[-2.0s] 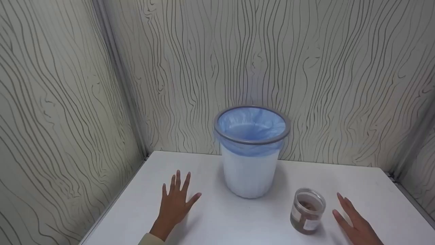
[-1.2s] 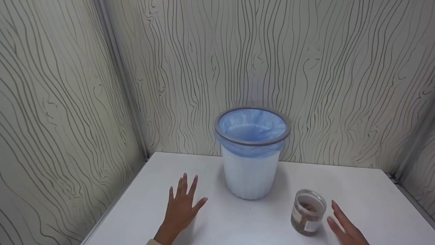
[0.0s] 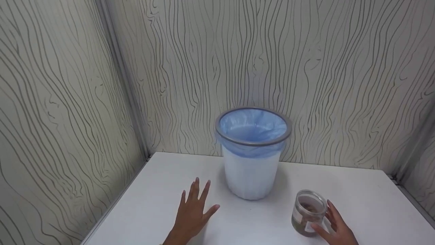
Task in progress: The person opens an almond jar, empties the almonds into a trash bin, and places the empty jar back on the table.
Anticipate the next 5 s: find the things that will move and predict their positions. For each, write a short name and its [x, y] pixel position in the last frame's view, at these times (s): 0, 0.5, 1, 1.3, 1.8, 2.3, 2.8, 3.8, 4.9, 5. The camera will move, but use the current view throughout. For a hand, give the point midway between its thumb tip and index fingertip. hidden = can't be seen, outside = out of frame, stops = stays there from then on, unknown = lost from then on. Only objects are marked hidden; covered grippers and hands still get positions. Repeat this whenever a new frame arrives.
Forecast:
clear almond jar: [308, 215] [308, 215] [308, 214] [308, 214] [308, 214] [306, 215] [304, 215] [301, 212] [296, 212] [296, 212]
clear jar lid: [311, 203] [312, 203] [311, 203] [312, 203] [310, 202] [307, 203] [304, 203] [297, 202] [291, 202] [291, 202]
right hand: [326, 215] [320, 214] [318, 215] [316, 216] [315, 216] [311, 216] [310, 216] [305, 215] [300, 215] [300, 215]

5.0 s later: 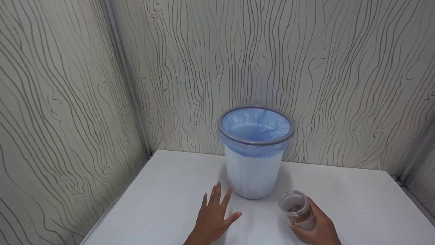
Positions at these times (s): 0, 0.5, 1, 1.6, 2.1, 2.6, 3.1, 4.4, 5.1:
clear almond jar: [298, 212] [296, 211] [295, 211] [292, 211] [290, 210] [288, 210] [288, 209] stops
clear jar lid: [293, 202] [291, 202] [289, 203] [286, 203] [284, 204] [282, 204] [281, 204] stops
right hand: [302, 215] [300, 214] [299, 216] [298, 215] [296, 217] [295, 216] [295, 216] [291, 214] [291, 213]

